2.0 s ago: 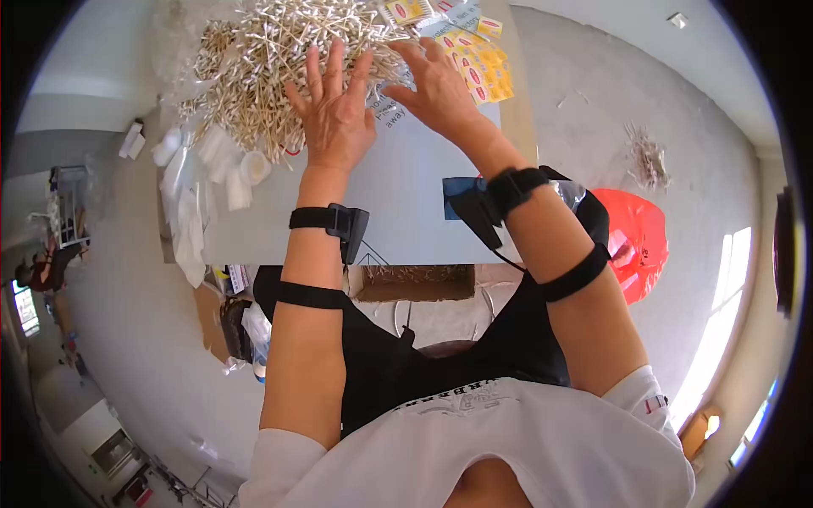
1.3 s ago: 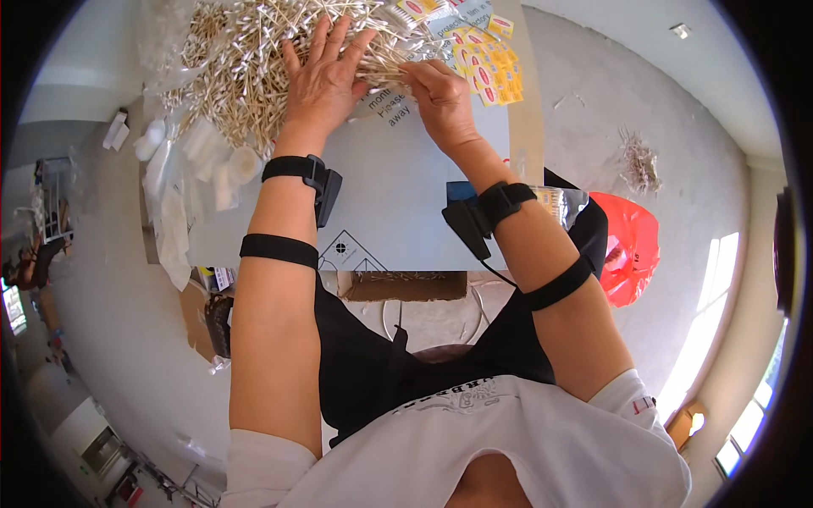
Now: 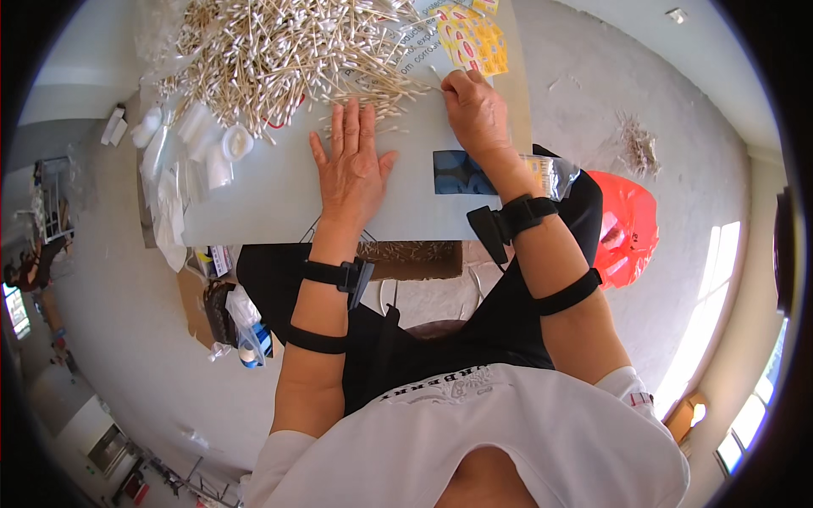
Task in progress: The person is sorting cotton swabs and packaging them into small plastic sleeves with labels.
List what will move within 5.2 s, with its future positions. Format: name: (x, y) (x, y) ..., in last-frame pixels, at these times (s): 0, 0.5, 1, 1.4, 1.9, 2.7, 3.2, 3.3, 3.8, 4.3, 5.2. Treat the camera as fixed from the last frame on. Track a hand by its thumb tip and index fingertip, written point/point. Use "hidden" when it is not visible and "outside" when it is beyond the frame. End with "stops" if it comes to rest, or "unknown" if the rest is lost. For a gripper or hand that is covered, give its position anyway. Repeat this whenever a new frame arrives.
small bunch of wooden cotton swabs: hidden hidden (398, 161) (395, 176) (405, 180) (417, 175) (417, 179) stops
left hand: (392, 154)/(367, 106) (357, 161)/(348, 132) (390, 172)/(383, 143) (365, 157)/(364, 142) (376, 132)/(372, 94) (409, 187)/(412, 148) (401, 169)/(380, 136) (420, 183)/(407, 142) (360, 136)/(353, 94) (369, 121)/(364, 82) (391, 162)/(398, 145)
right hand: (447, 91)/(447, 85) (446, 152)/(447, 150) (419, 156)/(408, 134) (414, 178)/(419, 169) (396, 121)/(406, 115) (447, 137)/(445, 128) (444, 151)/(433, 131) (448, 150)/(437, 134) (391, 122)/(393, 94) (429, 124)/(427, 113) (417, 145)/(424, 142)

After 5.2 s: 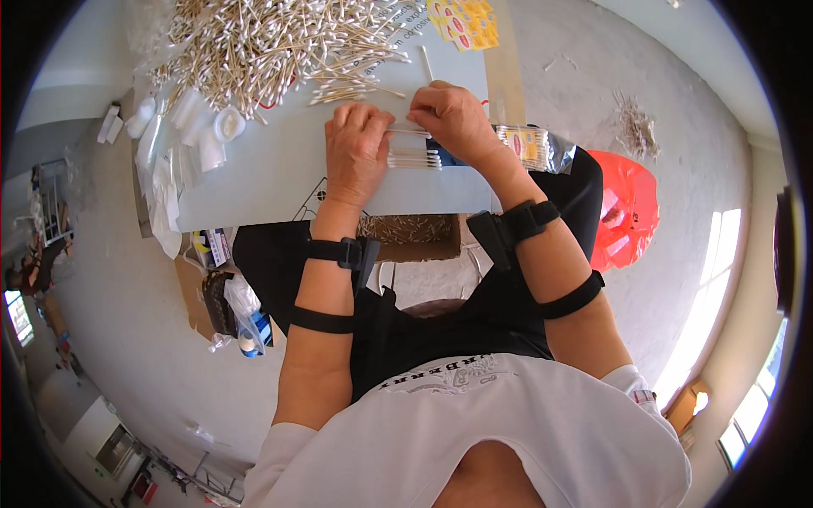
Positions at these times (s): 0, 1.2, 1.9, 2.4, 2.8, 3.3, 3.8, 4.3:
small bunch of wooden cotton swabs: (413, 159) (413, 159) (424, 144) (414, 146) (421, 147) (409, 150) stops
left hand: (385, 137)/(392, 120) (401, 152)/(393, 110) (433, 152)/(408, 105) (385, 121)/(372, 90) (400, 148)/(409, 113) (355, 132)/(349, 100) (346, 115)/(344, 100) (346, 108)/(348, 81)
right hand: (411, 120)/(418, 117) (436, 108)/(439, 108) (445, 110)/(442, 101) (447, 112)/(437, 91) (447, 113)/(437, 93) (417, 109)/(416, 95) (373, 96)/(374, 89) (385, 98)/(384, 91)

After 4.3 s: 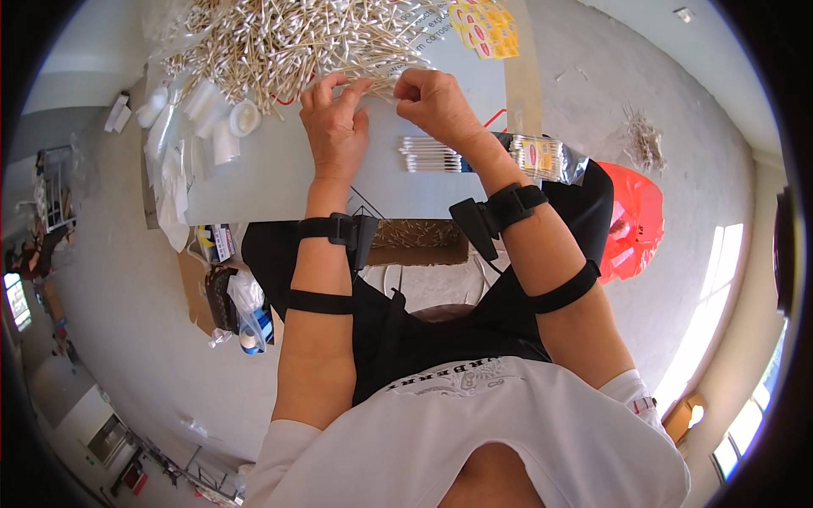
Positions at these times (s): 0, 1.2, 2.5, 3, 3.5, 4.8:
small bunch of wooden cotton swabs: (429, 155) (429, 155) (437, 157) (439, 162) (439, 162) (468, 149)
left hand: (362, 110)/(366, 83) (354, 125)/(349, 123) (407, 126)/(411, 127) (407, 131)/(415, 129) (412, 131)/(409, 105) (467, 180)/(455, 125)
right hand: (403, 101)/(402, 95) (407, 95)/(405, 80) (465, 125)/(458, 110) (466, 125)/(459, 110) (467, 136)/(463, 117) (522, 160)/(532, 124)

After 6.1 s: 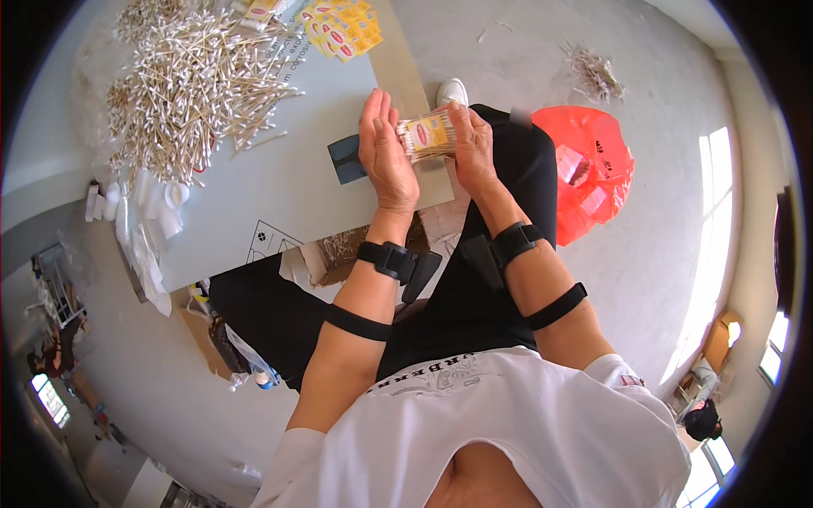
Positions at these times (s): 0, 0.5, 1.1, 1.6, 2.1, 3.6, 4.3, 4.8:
clear plastic sleeve of cotton swabs with yellow label: (427, 135) (436, 134) (433, 135) (438, 131) (462, 124) hidden (364, 193) (366, 187)
left hand: (378, 121)/(374, 93) (394, 131)/(376, 101) (407, 129)/(388, 102) (393, 132)/(392, 119) (415, 126)/(413, 117) (361, 188)/(360, 183) (363, 200)/(355, 202) (367, 182)/(361, 176)
right hand: (454, 101)/(436, 114) (460, 106)/(449, 92) (440, 150)/(428, 116) (440, 148)/(428, 116) (459, 106)/(472, 100) (381, 186)/(372, 173) (380, 191)/(387, 188) (374, 178)/(379, 172)

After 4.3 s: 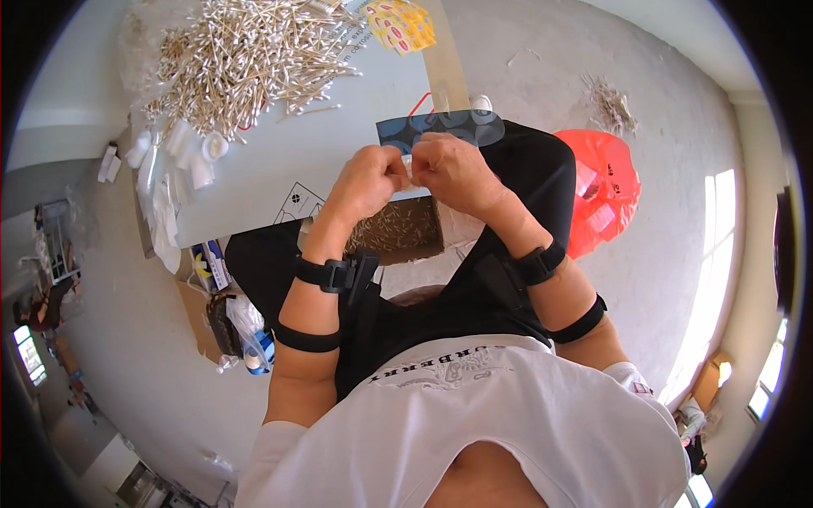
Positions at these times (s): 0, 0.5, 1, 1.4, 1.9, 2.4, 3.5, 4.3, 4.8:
left hand: (401, 178)/(393, 179) (408, 162)/(403, 155) (386, 160)/(389, 155) (386, 159)/(386, 156) (390, 160)/(388, 157) (388, 158)/(390, 155) (420, 171)/(414, 148) (412, 174)/(408, 148) (389, 177)/(398, 153)
right hand: (419, 171)/(426, 168) (416, 157)/(421, 153) (425, 154)/(429, 152) (422, 152)/(427, 149) (434, 151)/(435, 147) (431, 159)/(436, 148) (430, 162)/(437, 161) (433, 160)/(431, 162) (416, 168)/(424, 165)

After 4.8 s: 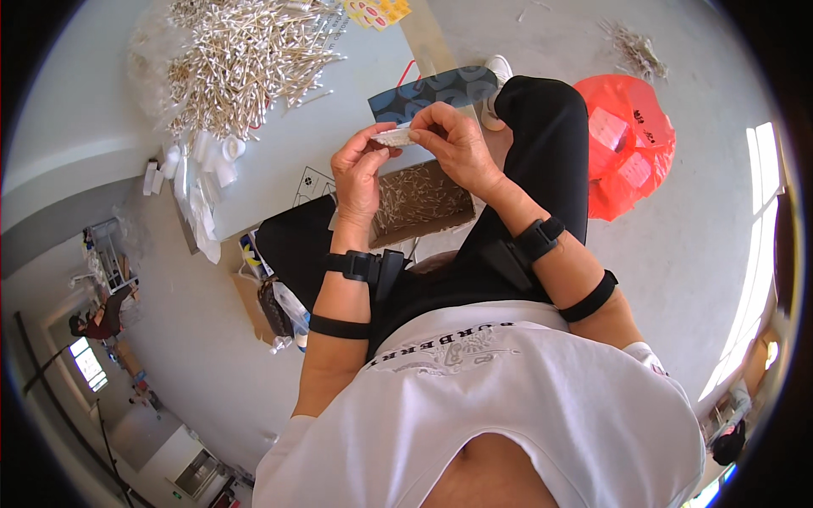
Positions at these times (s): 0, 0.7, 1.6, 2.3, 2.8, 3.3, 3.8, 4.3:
clear plastic sleeve of cotton swabs with yellow label: (395, 137) (388, 127) (380, 122) (403, 128) (402, 130) (400, 131) (389, 129) (396, 128)
left hand: (386, 148)/(391, 124) (390, 141)/(380, 117) (380, 134)/(370, 112) (411, 135)/(405, 116) (397, 123)/(403, 119) (412, 139)/(403, 120) (398, 139)/(386, 118) (418, 172)/(384, 122)
right hand: (410, 135)/(418, 132) (413, 119)/(411, 119) (401, 135)/(393, 102) (416, 131)/(408, 115) (409, 125)/(407, 126) (417, 122)/(411, 116) (424, 98)/(411, 110) (407, 120)/(401, 112)

